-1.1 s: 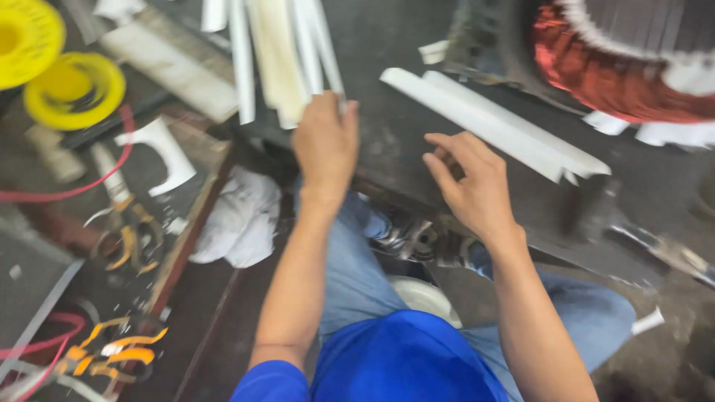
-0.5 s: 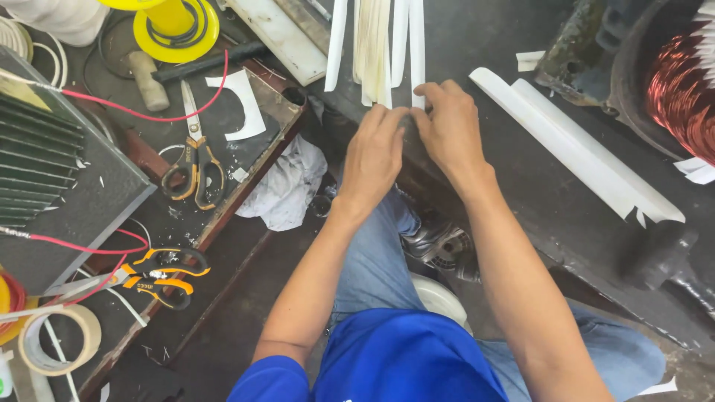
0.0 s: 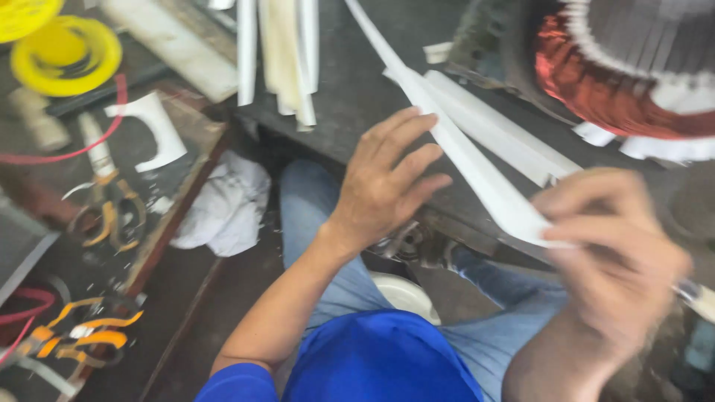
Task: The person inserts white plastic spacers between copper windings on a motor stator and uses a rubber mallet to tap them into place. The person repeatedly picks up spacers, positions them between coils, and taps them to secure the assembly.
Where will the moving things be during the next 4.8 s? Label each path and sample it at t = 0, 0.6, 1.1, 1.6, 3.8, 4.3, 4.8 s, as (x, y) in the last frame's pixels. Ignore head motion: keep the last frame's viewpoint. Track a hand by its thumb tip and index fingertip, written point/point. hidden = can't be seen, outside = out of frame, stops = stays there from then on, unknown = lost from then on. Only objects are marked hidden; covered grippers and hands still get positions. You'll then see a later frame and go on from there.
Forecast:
white plastic spacer strip: (449, 140) outside outside hidden outside outside outside
left hand: (450, 175)/(435, 155) outside outside outside (708, 147)/outside outside (713, 144)/outside
right hand: (552, 240)/(546, 229) outside outside outside outside outside outside

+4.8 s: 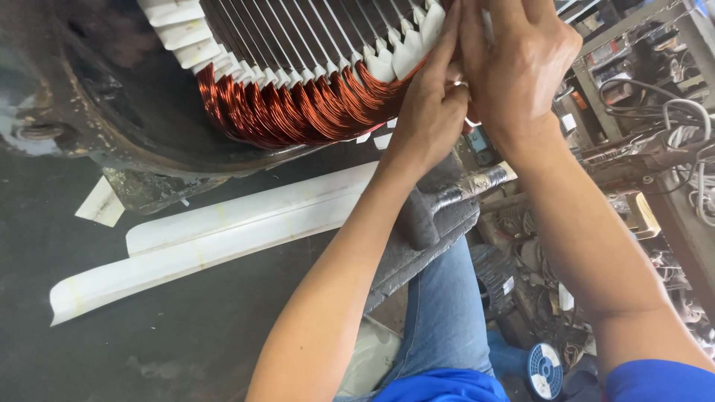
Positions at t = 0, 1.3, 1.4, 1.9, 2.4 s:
white plastic spacer strip: (487, 22) outside stops
left hand: (456, 94)/outside (437, 63)/outside (437, 63)/(450, 5) (440, 64)/(452, 19) (435, 67)/(450, 32)
right hand: outside/(481, 4) (480, 10)/(488, 8) (475, 16)/(490, 0) (480, 25)/(491, 33) (470, 18)/(486, 2)

